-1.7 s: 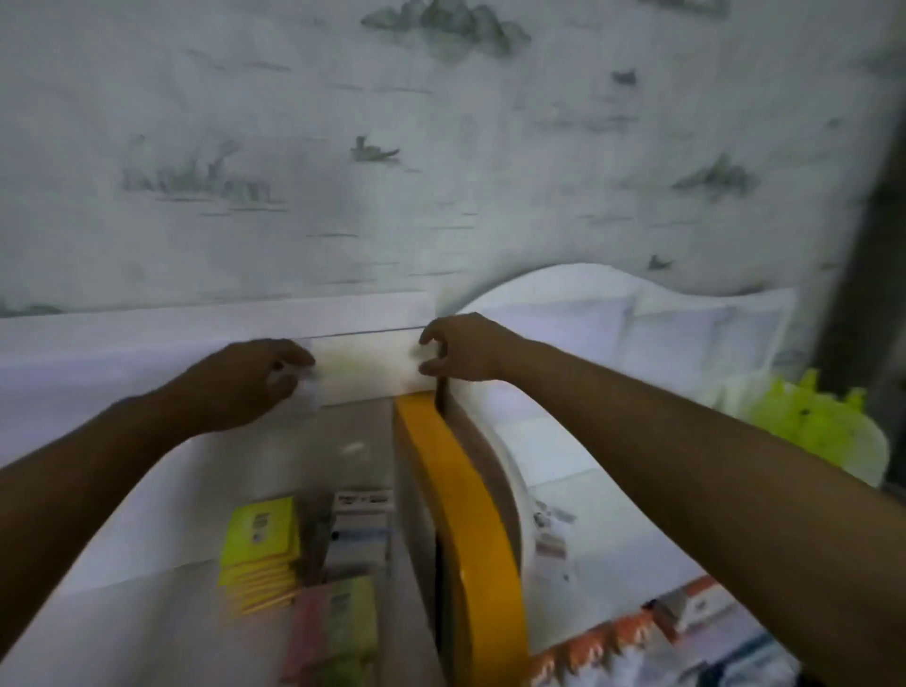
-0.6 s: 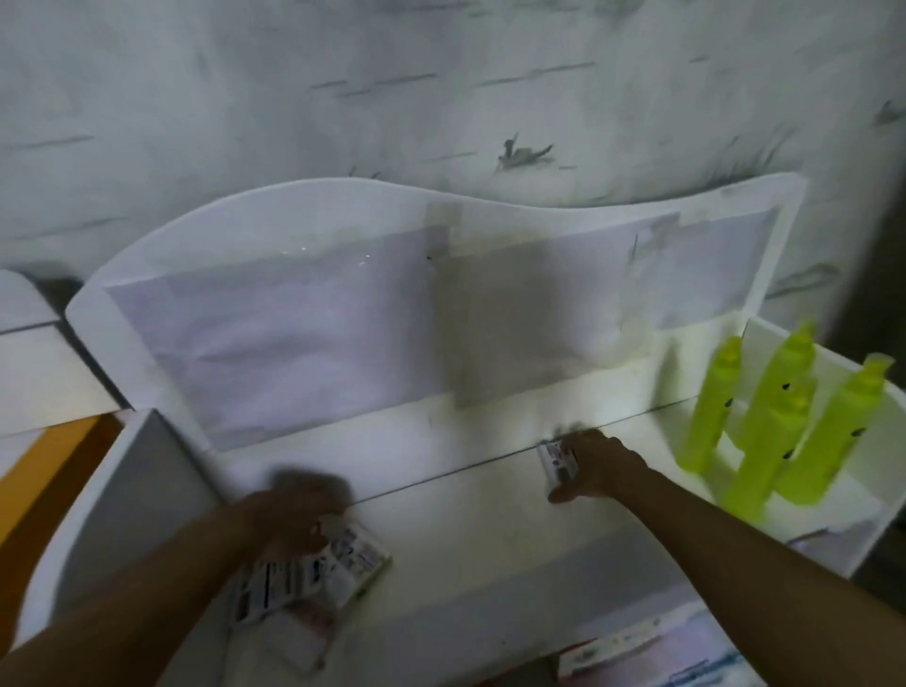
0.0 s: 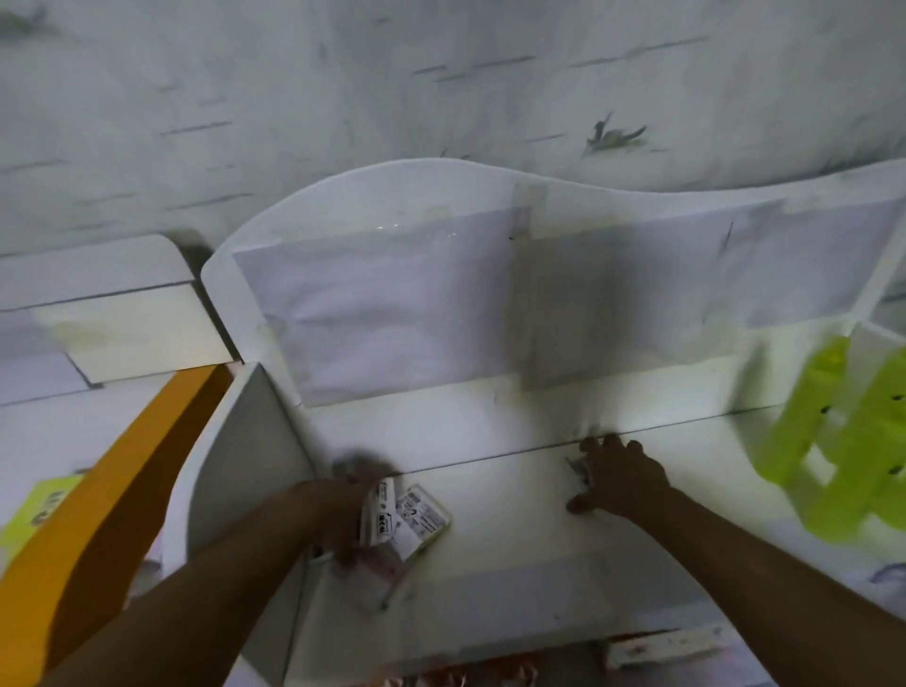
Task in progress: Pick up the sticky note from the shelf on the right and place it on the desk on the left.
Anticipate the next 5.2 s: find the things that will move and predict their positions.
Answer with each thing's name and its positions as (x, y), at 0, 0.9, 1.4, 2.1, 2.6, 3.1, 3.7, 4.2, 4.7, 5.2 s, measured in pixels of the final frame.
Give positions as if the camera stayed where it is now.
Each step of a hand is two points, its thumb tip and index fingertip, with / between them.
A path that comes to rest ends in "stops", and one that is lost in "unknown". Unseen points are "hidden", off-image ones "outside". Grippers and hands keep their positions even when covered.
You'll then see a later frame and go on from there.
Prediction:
white sticky note pack with blue band: (368, 516) (445, 381) (354, 318) outside outside (159, 483) (142, 516) (147, 510) stops
white sticky note pack with blue band: (582, 470) (549, 375) (492, 313) (51, 334) hidden hidden hidden hidden hidden hidden
white sticky note pack with pink band: (382, 564) (382, 564) (382, 564) (382, 564) (382, 564) (382, 564) (382, 564) (382, 564) (382, 564) (390, 546)
left hand: (367, 565)/(371, 500) (430, 353)/(470, 360) (347, 308)/(367, 290) outside outside outside outside outside (309, 353)/(332, 324) (380, 549)/(368, 511)
right hand: (563, 506)/(586, 442) (567, 359)/(571, 341) (500, 312)/(491, 291) (9, 307)/(34, 308) outside (125, 478)/(165, 463) (90, 472)/(144, 455) (7, 327)/(48, 270) (343, 349)/(355, 313) (416, 528)/(423, 497)

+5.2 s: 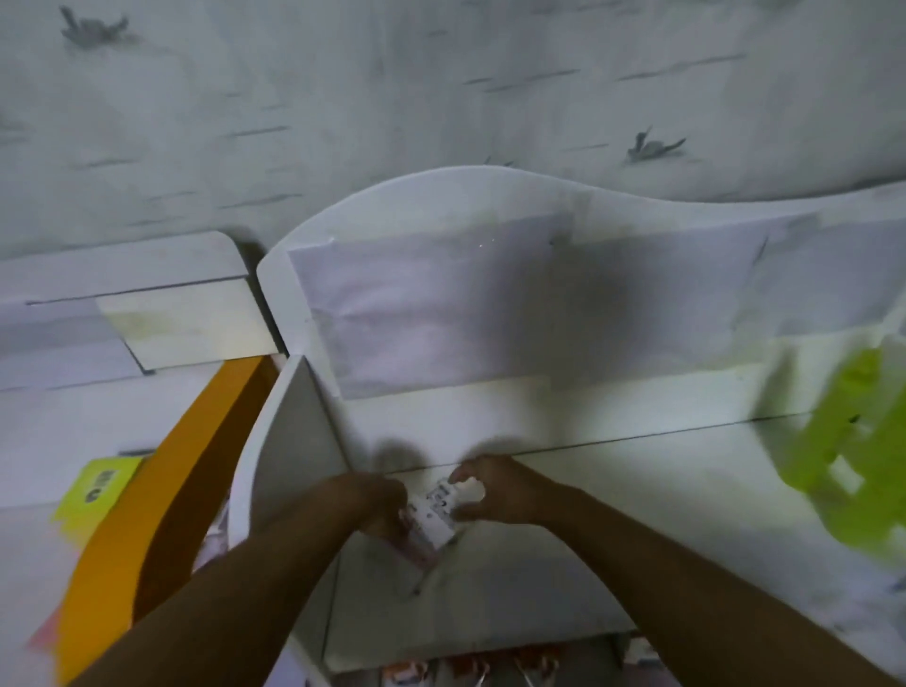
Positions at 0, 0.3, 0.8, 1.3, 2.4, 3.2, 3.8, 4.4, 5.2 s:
white sticky note pack with pink band: (422, 535) (417, 536) (435, 536) (451, 462) (39, 330) (2, 446) (64, 446) (44, 458) (219, 477)
multicolor sticky note pack: (444, 499) (446, 489) (448, 472) (499, 437) (93, 318) (79, 495) (122, 590) (104, 598) (104, 598)
left hand: (414, 538)/(400, 502) (418, 554)/(391, 523) (428, 570)/(404, 506) (440, 487)/(431, 430) (23, 325)/(35, 304) outside (16, 445)/(53, 431) outside/(5, 452) outside
right hand: (450, 519)/(454, 490) (427, 566)/(424, 495) (454, 497)/(445, 459) (512, 425)/(498, 401) (48, 294)/(66, 283) (70, 477)/(101, 460) (125, 576)/(167, 541) (3, 445)/(40, 431) (189, 464)/(225, 442)

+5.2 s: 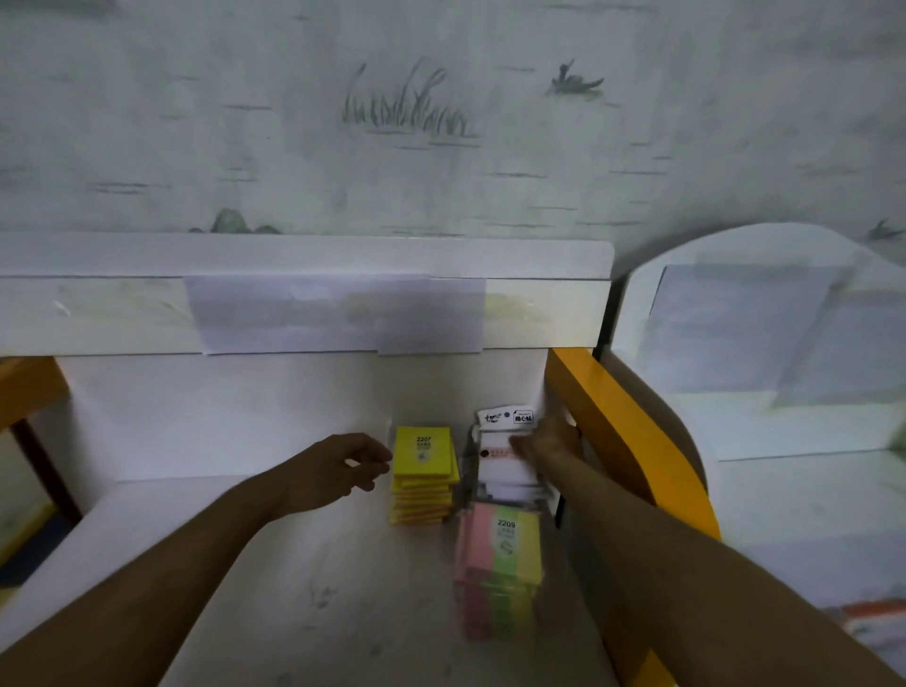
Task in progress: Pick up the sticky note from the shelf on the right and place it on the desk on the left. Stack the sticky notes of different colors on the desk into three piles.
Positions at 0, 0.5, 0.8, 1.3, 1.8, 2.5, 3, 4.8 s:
multicolor sticky note pack: (501, 540) (501, 540) (502, 539) (502, 545) (427, 555) (120, 574) (142, 563) (167, 616)
stack of multicolor sticky notes: (498, 569) (498, 569) (504, 577) (509, 581) (425, 593) (89, 617) (117, 594) (158, 573)
left hand: (379, 464)/(389, 461) (425, 512)/(429, 522) (511, 526)/(488, 537) (507, 533)/(515, 564) (425, 554)/(428, 573) (89, 576)/(114, 596) (120, 596)/(152, 575) (158, 642)/(162, 541)
right hand: (511, 435)/(531, 420) (493, 445)/(508, 440) (504, 516)/(523, 499) (512, 539)/(504, 531) (444, 555)/(445, 562) (114, 568)/(170, 558) (131, 580)/(182, 557) unknown

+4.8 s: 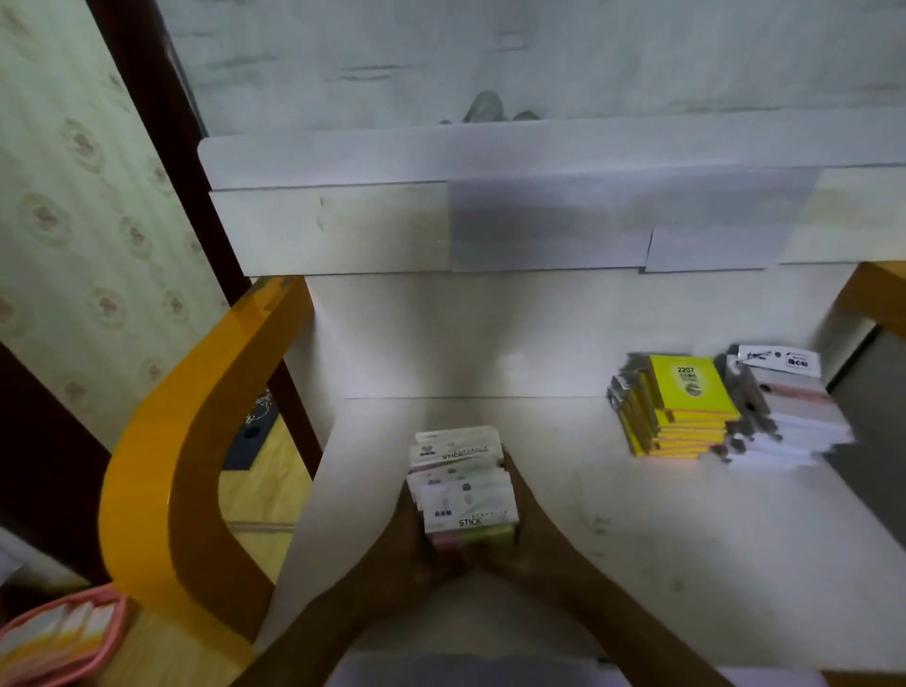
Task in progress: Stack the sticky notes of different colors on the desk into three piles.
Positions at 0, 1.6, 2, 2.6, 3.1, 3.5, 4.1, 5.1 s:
multicolor sticky note pack: (471, 531) hidden hidden (440, 525) (414, 487) (414, 473) (407, 473) (426, 468)
stack of multicolor sticky notes: (462, 492) hidden hidden (440, 508) (414, 495) (413, 496) (406, 495) (437, 481)

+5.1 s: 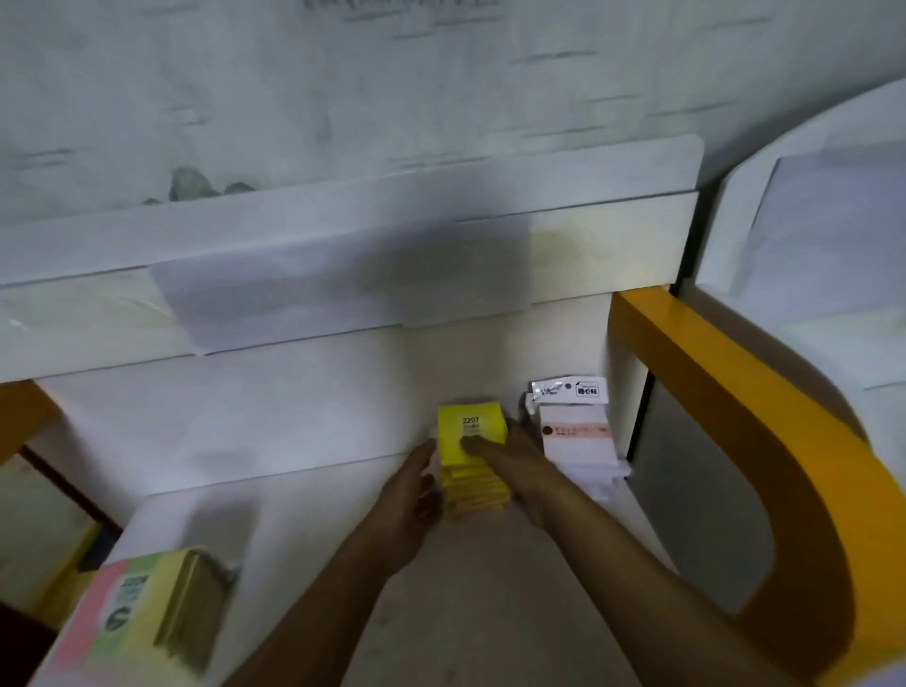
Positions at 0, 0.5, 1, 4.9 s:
stack of yellow sticky notes: (473, 455) (455, 468) (391, 513) (338, 570)
left hand: (438, 440)/(452, 452) (442, 453)/(455, 455) (381, 508)/(397, 498) (346, 575)/(355, 567)
right hand: (461, 445)/(471, 423) (444, 446)/(457, 428) (387, 507)/(387, 500) (322, 576)/(334, 549)

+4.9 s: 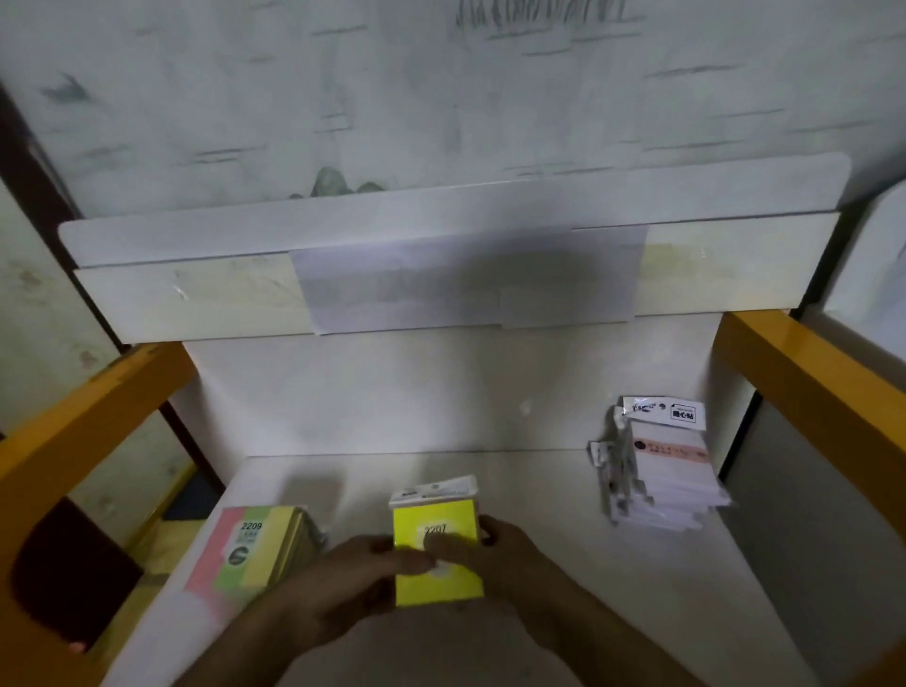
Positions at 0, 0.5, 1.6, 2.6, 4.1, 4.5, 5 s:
white sticky note pack with pink band: (670, 448) (670, 448) hidden (663, 483) hidden hidden (641, 528)
stack of white sticky note packs: (661, 466) (661, 466) (661, 466) (670, 504) hidden hidden (648, 536)
left hand: (434, 554)/(438, 549) (429, 509)/(418, 540) (466, 422)/(476, 389) (650, 500)/(647, 520) unknown
right hand: (420, 548)/(425, 527) (428, 505)/(421, 545) (600, 405)/(609, 384) (652, 479)/(633, 490) unknown

